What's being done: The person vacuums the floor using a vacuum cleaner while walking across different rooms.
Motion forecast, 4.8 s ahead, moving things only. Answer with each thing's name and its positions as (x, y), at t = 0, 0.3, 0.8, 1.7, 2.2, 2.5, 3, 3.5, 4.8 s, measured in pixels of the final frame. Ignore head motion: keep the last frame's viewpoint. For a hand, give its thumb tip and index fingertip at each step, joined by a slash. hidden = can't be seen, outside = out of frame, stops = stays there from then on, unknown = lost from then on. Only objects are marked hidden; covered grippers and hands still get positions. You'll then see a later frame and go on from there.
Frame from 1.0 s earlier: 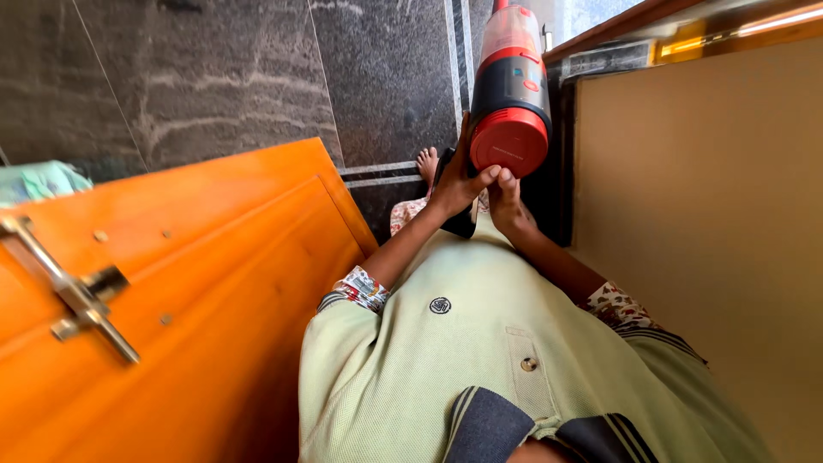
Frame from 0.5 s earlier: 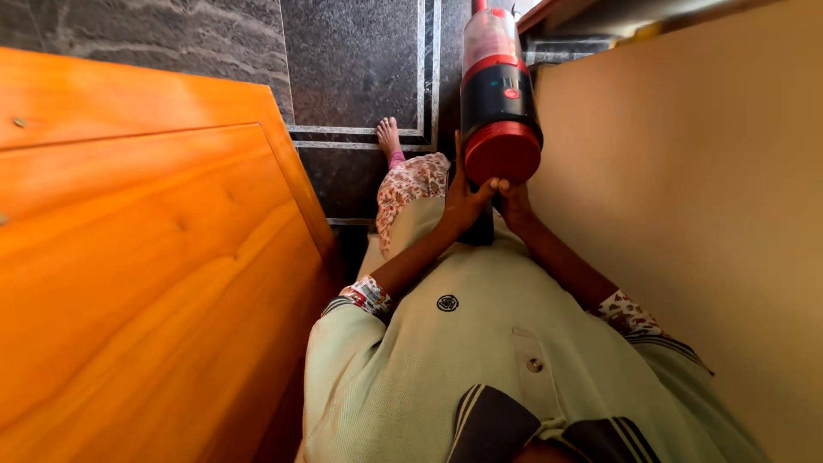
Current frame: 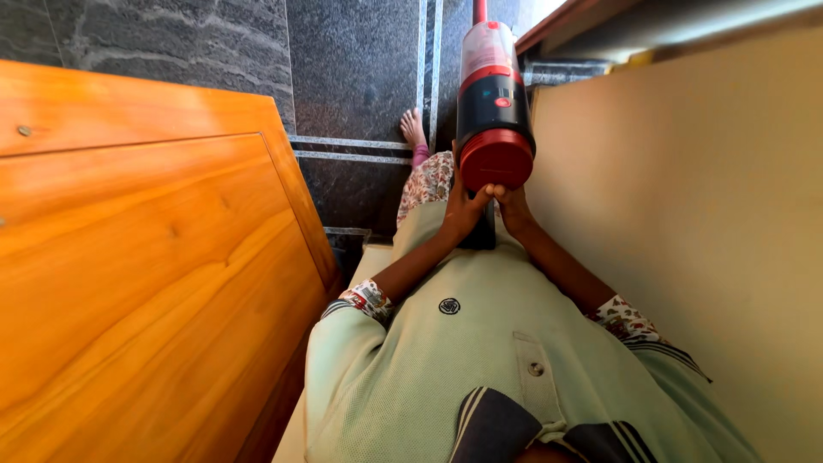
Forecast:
red and black stick vacuum cleaner: (492, 108) (485, 62) outside outside outside outside (475, 64) (500, 120) outside
left hand: (495, 186)/(451, 142) (484, 143)/(444, 103) (469, 47)/(434, 4) outside outside (403, 38)/outside (481, 147)/(433, 95) (519, 200)/(460, 154) (475, 45)/(423, 21)
right hand: (498, 189)/(489, 169) (489, 143)/(480, 125) (478, 52)/(471, 37) outside (428, 35)/(419, 19) (429, 66)/(413, 52) (501, 144)/(485, 123) (532, 196)/(512, 168) (486, 47)/(474, 31)

